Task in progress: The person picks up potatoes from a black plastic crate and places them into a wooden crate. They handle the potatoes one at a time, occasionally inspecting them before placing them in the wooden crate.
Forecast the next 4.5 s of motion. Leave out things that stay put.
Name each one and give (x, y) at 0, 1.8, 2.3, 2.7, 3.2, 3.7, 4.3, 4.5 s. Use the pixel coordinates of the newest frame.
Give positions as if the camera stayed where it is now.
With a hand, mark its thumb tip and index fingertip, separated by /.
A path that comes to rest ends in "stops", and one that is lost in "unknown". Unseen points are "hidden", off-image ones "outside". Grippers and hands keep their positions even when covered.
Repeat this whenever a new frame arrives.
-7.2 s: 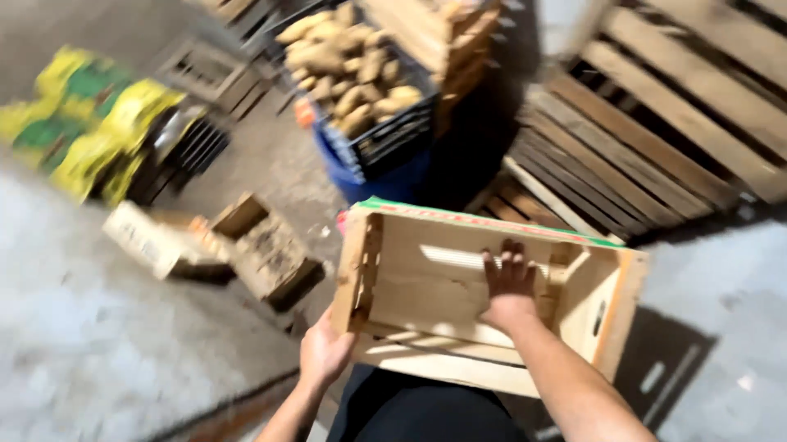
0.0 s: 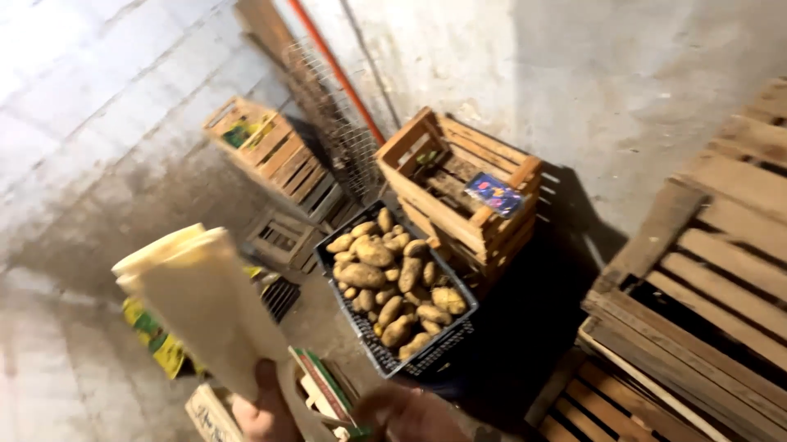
light wooden crate with green label: (322, 399) hidden hidden (301, 397) (301, 413) stops
cream paper crate liner: (209, 313) outside outside outside hidden hidden hidden hidden
black plastic crate of potatoes: (396, 285) (396, 285) (396, 285) (396, 285) (396, 285) (404, 284) (426, 287) (429, 283)
right hand: (384, 407)/(366, 380) (684, 288)/outside outside unknown

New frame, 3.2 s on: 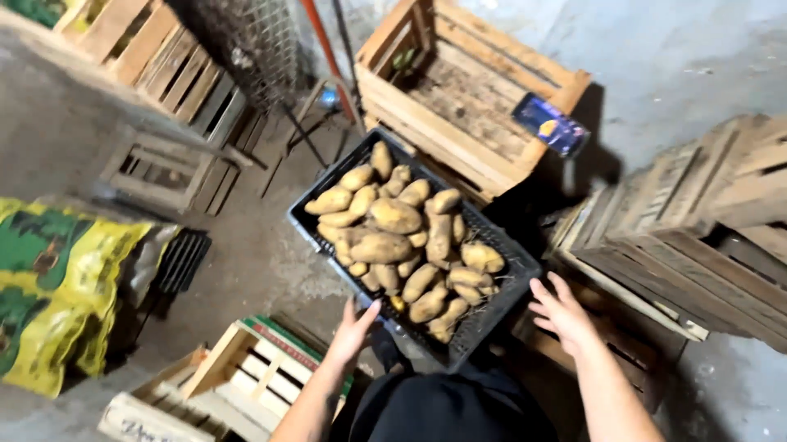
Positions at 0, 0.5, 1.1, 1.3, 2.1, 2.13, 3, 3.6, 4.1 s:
black plastic crate of potatoes: (412, 248) (416, 243) (441, 242) (445, 237) stops
large dark-blotched potato: (380, 248) (380, 248) (380, 248) (380, 248) (380, 248) (380, 248) (380, 248) (434, 263) (419, 311)
left hand: (376, 303)/(362, 290) (394, 297)/(375, 277) (423, 303)/(408, 285) (423, 300)/(400, 275) outside outside outside (347, 404)/(333, 385) (415, 363)/(399, 324)
right hand: (535, 282)/(548, 274) (503, 273)/(514, 272) (534, 272)/(542, 263) (543, 274)/(544, 259) (479, 201)/(478, 180) (479, 205)/(480, 184) (390, 316)/(400, 288) (437, 284)/(428, 244) (437, 313)/(401, 281)

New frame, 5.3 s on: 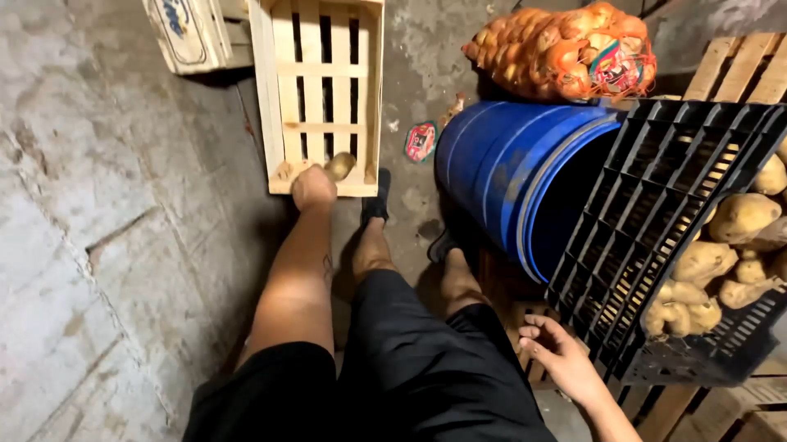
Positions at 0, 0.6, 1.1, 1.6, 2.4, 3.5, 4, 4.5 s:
large dark-blotched potato: (338, 167) (353, 91) stops
oblong tan potato: hidden hidden (782, 255) (765, 257) (400, 222) (401, 139) hidden hidden
plump yellow potato with dark spot: (744, 217) (744, 217) (744, 217) (744, 217) outside hidden (317, 110) (317, 110)
small dark rotten potato: hidden hidden hidden hidden outside outside outside (698, 321)
left hand: (322, 184)/(324, 183) (305, 259)/(301, 264) (700, 284)/(716, 255) (755, 280)/(754, 250) (401, 224)/(381, 214) (367, 195)/(344, 177) (378, 214)/(348, 191) (333, 210)/(305, 185)
right hand: (525, 340)/(523, 319) (588, 388)/(586, 357) (681, 422)/(686, 400) (709, 408)/(718, 387) outside (766, 294)/(735, 288) (767, 251)/outside (672, 313)/(712, 313)

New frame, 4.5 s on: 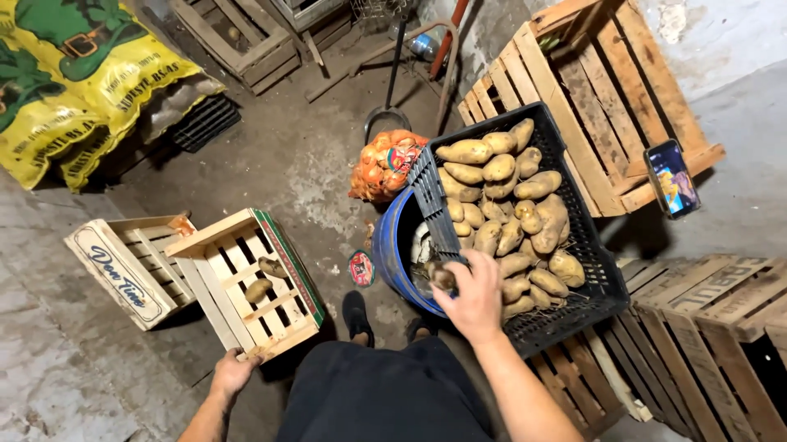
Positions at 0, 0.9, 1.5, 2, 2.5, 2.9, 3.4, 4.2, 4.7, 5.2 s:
oval brownish potato: (487, 238) (487, 238) (488, 261) (506, 249) (439, 272) (299, 310) (277, 292) stops
slender tan potato: (513, 264) (513, 264) (505, 273) (561, 261) (478, 278) (315, 327) hidden hidden hidden hidden
long yellow potato: hidden hidden hidden hidden (468, 153) (468, 153) (468, 153) (468, 153) (484, 153) (555, 293)
left hand: (261, 355)/(241, 350) (512, 260)/(489, 238) (525, 278)/(524, 277) (548, 280)/(522, 262) (449, 300)/(452, 289) (281, 339)/(288, 328) (252, 325)/(246, 323) (408, 255)/(410, 238) (492, 166)/(492, 148) (606, 267)/(587, 265)
right hand: (434, 283)/(449, 268) (685, 333)/(646, 307) (522, 289)/(525, 266) (579, 279)/(593, 264) (502, 289)/(500, 290) (349, 320)/(347, 315) (414, 341)/(421, 320) (570, 341)/(579, 323) (562, 326)/(561, 301) (567, 301)/(554, 283)

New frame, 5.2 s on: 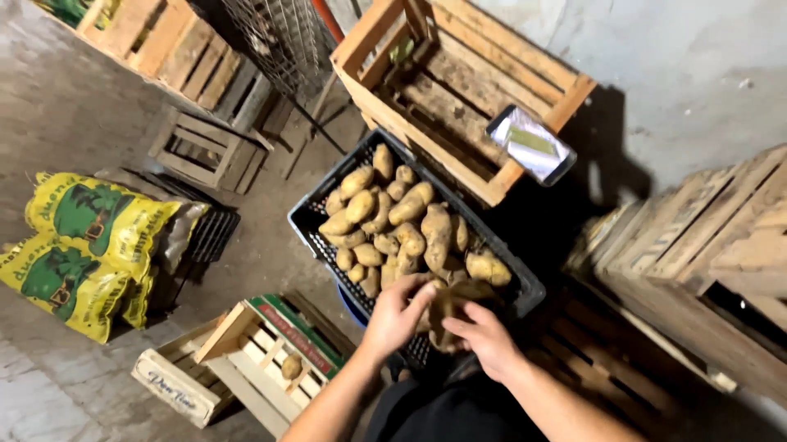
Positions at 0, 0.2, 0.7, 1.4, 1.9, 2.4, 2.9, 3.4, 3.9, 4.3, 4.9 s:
long yellow potato: (440, 313) (480, 307) (495, 317) (325, 370) (264, 399) (242, 428) hidden hidden hidden hidden hidden
large curved potato: (437, 236) (437, 236) (431, 245) (281, 410) outside outside (219, 431) (209, 425) hidden hidden hidden
smooth yellow oval potato: hidden hidden hidden (361, 204) (361, 204) (361, 204) (361, 204) (361, 204) (364, 262) (432, 294) hidden
left hand: (433, 286)/(433, 283) (438, 286)/(440, 240) (426, 248)/(405, 251) (272, 392)/(288, 382) (234, 429)/(248, 429) (254, 431)/(263, 431) (226, 406)/(228, 411) (304, 289)/(295, 266) (362, 265)/(354, 287) (388, 239)/(379, 232) (413, 292)/(399, 280)
right hand: (444, 321)/(439, 303) (486, 320)/(482, 300) (489, 328)/(496, 308) (299, 391)/(302, 378) (253, 425)/(270, 391) (360, 374)/(370, 368) (364, 386)/(366, 366) (399, 381)/(396, 349) (432, 344)/(424, 323) (466, 327)/(462, 300) (450, 316)/(446, 301)

